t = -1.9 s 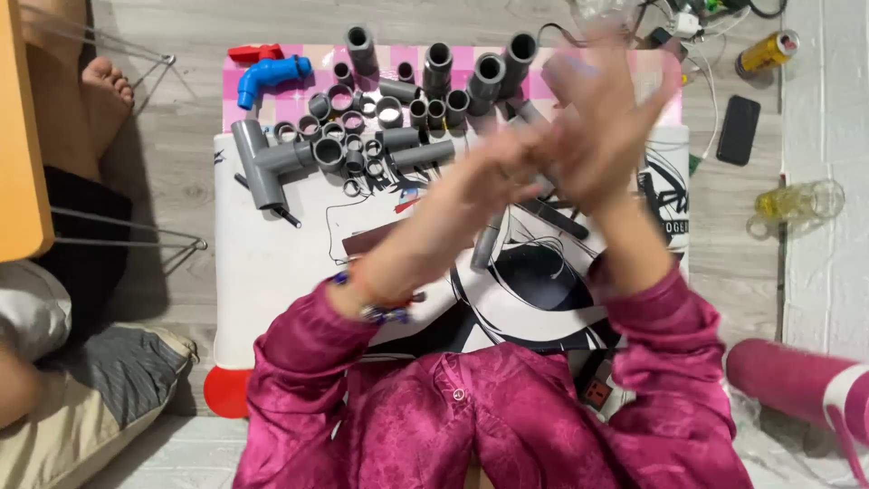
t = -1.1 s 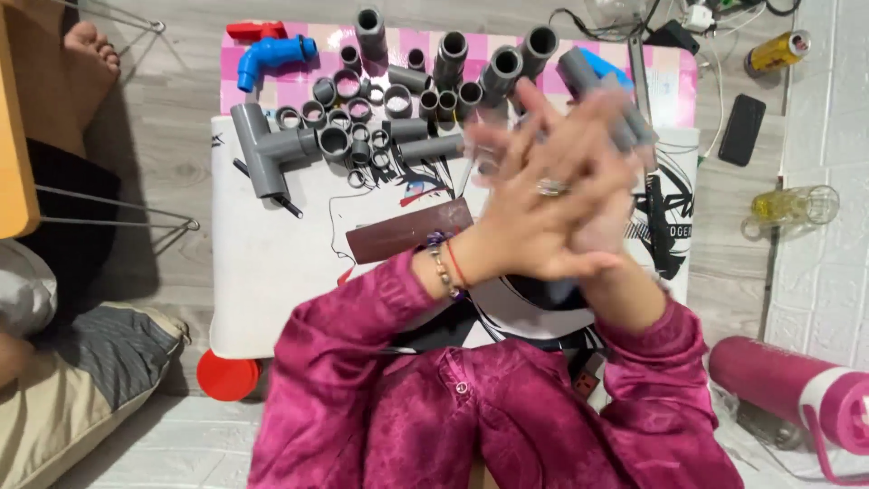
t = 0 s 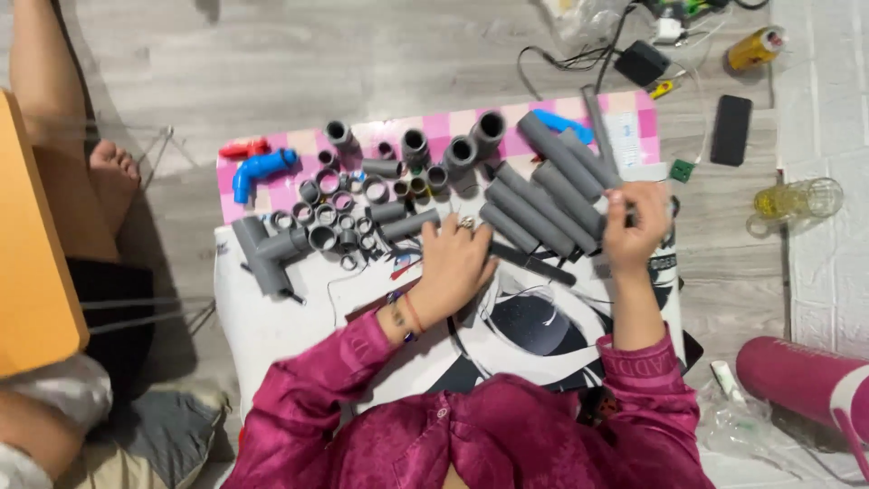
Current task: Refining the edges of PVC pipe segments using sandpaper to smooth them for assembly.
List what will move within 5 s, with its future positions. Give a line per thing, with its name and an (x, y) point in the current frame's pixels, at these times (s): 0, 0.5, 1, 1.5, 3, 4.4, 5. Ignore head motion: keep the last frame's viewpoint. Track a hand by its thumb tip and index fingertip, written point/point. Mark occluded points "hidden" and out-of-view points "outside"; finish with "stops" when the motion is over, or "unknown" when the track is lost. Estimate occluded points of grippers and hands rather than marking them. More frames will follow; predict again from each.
gray PVC pipe segment: (475, 288) (487, 270) (459, 302) (438, 333) (457, 303) (467, 323) (449, 306)
flat black sanding stick: (527, 261) (527, 261) (527, 261) (527, 261) (521, 175) (513, 327) (558, 237)
left hand: (493, 265)/(484, 238) (482, 260)/(476, 236) (458, 277)/(467, 223) (429, 310)/(432, 259) (450, 276)/(456, 229) (476, 326)/(490, 308) (462, 285)/(468, 259)
right hand: (617, 190)/(607, 202) (577, 227)/(571, 236) (633, 196)/(622, 206) (637, 203)/(624, 212) (515, 231)/(509, 202) (509, 324)/(524, 276) (576, 239)/(572, 217)

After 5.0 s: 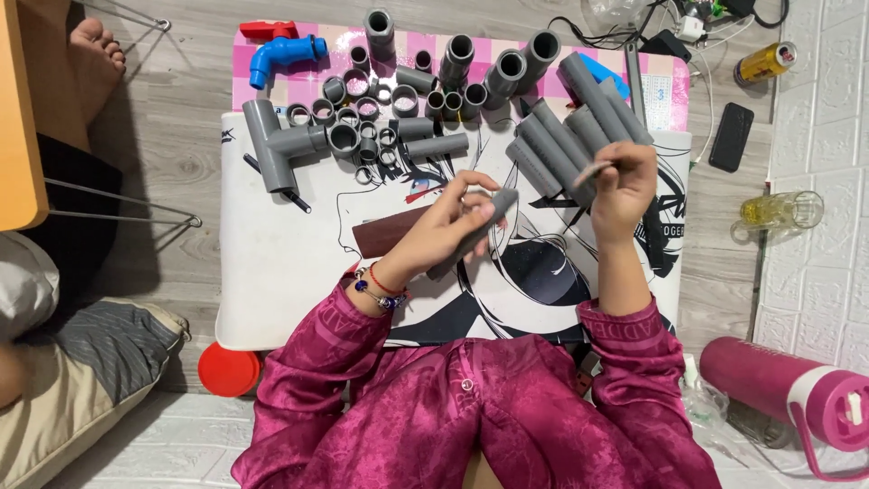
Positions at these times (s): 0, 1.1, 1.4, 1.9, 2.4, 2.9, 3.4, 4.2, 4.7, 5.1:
gray PVC pipe segment: (472, 234) (445, 170) (458, 179) (437, 164) (451, 168) stops
flat black sanding stick: (592, 173) (515, 220) (521, 211) (556, 173) (505, 225) (506, 228) (502, 237) (518, 217) (498, 237) (514, 216)
left hand: (489, 213)/(496, 190) (470, 184)/(462, 159) (480, 197)/(473, 172) (466, 185)/(456, 145) (472, 194)/(440, 121) (473, 191)/(429, 116) (475, 193)/(451, 126) (477, 194)/(438, 118) stops
right hand: (610, 177)/(604, 161) (532, 218)/(529, 194) (532, 192)/(537, 175) (560, 160)/(562, 162) (509, 201)/(511, 205) (513, 209)/(515, 197) (513, 224)/(510, 215) (529, 207)/(529, 191) (516, 213)/(520, 199) (519, 206)/(524, 192)

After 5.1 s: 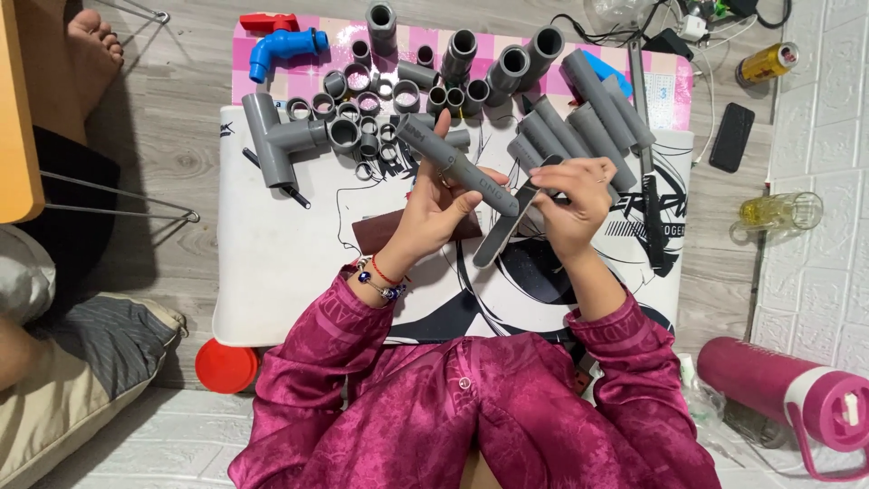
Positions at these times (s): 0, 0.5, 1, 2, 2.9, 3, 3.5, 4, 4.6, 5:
gray PVC pipe segment: (458, 166) (460, 165) (475, 163) (483, 169) (481, 159) (479, 160) (477, 155) (463, 147) (452, 133) (448, 133)
flat black sanding stick: (515, 213) (496, 226) (525, 221) (512, 230) (518, 218) (516, 217) (509, 219) (626, 142) (686, 144) (673, 145)
left hand: (479, 192)/(440, 117) (477, 190)/(438, 116) (483, 203)/(457, 128) (481, 200)/(468, 120) (486, 199)/(458, 113) (486, 198)/(457, 113) (483, 191)/(451, 111) (469, 181)/(441, 106) (449, 171)/(445, 118) (446, 164)/(440, 112)
right hand: (520, 203)/(525, 190) (507, 204)/(516, 202) (537, 208)/(540, 194) (524, 219)/(517, 224) (553, 208)/(534, 203) (546, 201)/(526, 206) (542, 201)/(521, 207) (644, 153)/(630, 147) (699, 142)/(686, 141) (674, 137)/(674, 134)

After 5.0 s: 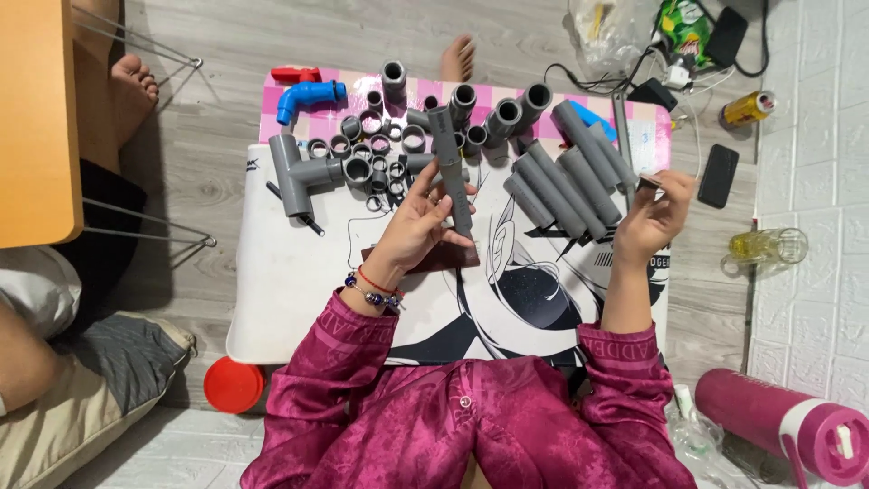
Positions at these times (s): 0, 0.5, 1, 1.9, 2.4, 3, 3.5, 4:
gray PVC pipe segment: (451, 171) (449, 169) (446, 165) (435, 161) (435, 158) (426, 152) stops
flat black sanding stick: (650, 185) (654, 177) (723, 170) (731, 168) (736, 167) (731, 162) (723, 162) (726, 153)
left hand: (448, 198)/(444, 153) (447, 197)/(442, 152) (446, 196)/(440, 150) (436, 189)/(432, 145) (435, 188)/(430, 144) stops
right hand: (651, 178)/(652, 176) (656, 178)/(655, 172) (720, 183)/(714, 182) (734, 181)/(730, 182) (739, 182)/(734, 183) (731, 180)/(725, 180) (723, 179)/(717, 182) (719, 180)/(714, 182)

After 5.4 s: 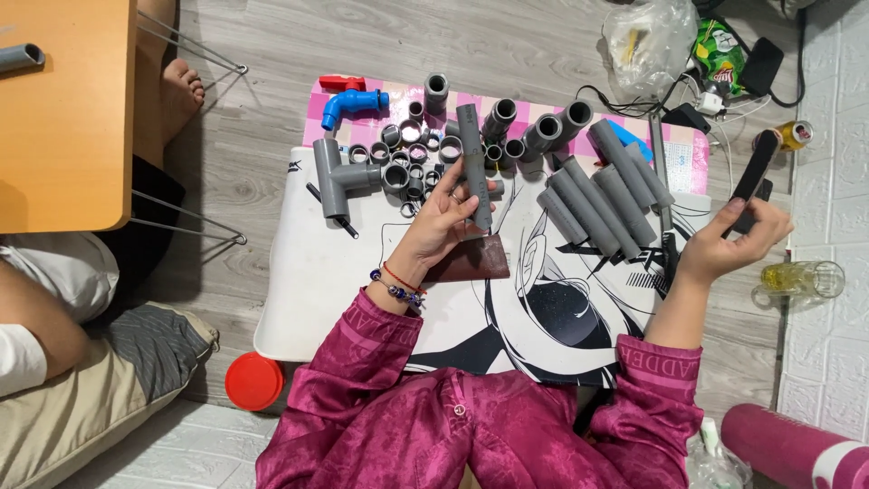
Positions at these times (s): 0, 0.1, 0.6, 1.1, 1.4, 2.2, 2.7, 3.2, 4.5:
gray PVC pipe segment: (475, 167) (475, 169) (474, 167) (476, 168) (477, 169) (477, 169) (476, 170) (478, 171) (503, 190)
flat black sanding stick: (751, 179) (752, 179) (750, 180) (747, 177) (745, 176) (744, 176) (740, 176) (756, 197) (532, 249)
left hand: (477, 203)/(471, 157) (477, 202)/(470, 157) (477, 204)/(469, 155) (478, 202)/(472, 158) (478, 202)/(473, 159) (479, 204)/(476, 159) (479, 204)/(476, 160) (479, 205)/(478, 163) (500, 229)/(497, 172)
right hand: (745, 201)/(740, 204) (744, 203)/(741, 204) (745, 202)/(743, 205) (741, 200)/(738, 204) (740, 200)/(737, 204) (737, 200)/(735, 203) (734, 199)/(733, 203) (732, 219)/(739, 214) (554, 236)/(548, 236)

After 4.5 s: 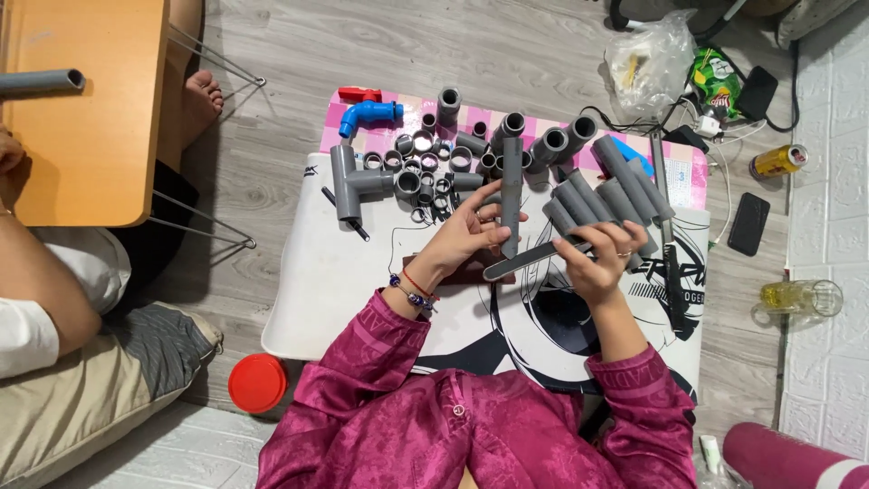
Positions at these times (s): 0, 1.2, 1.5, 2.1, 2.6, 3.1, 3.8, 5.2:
flat black sanding stick: (539, 253) (541, 248) (547, 244) (554, 246) (529, 254) (541, 249) (522, 260) (527, 259)
left hand: (509, 232)/(506, 179) (515, 237)/(508, 182) (516, 237)/(503, 181) (518, 237)/(503, 182) (518, 237)/(502, 182) (519, 238)/(502, 184) (518, 235)/(499, 183) (523, 245)/(507, 191)
right hand: (560, 241)/(555, 241) (564, 230)/(559, 232) (569, 231)/(567, 230) (573, 231)/(571, 232) (549, 242)/(550, 241) (555, 236)/(555, 238) (542, 247)/(544, 244) (545, 249)/(546, 243)

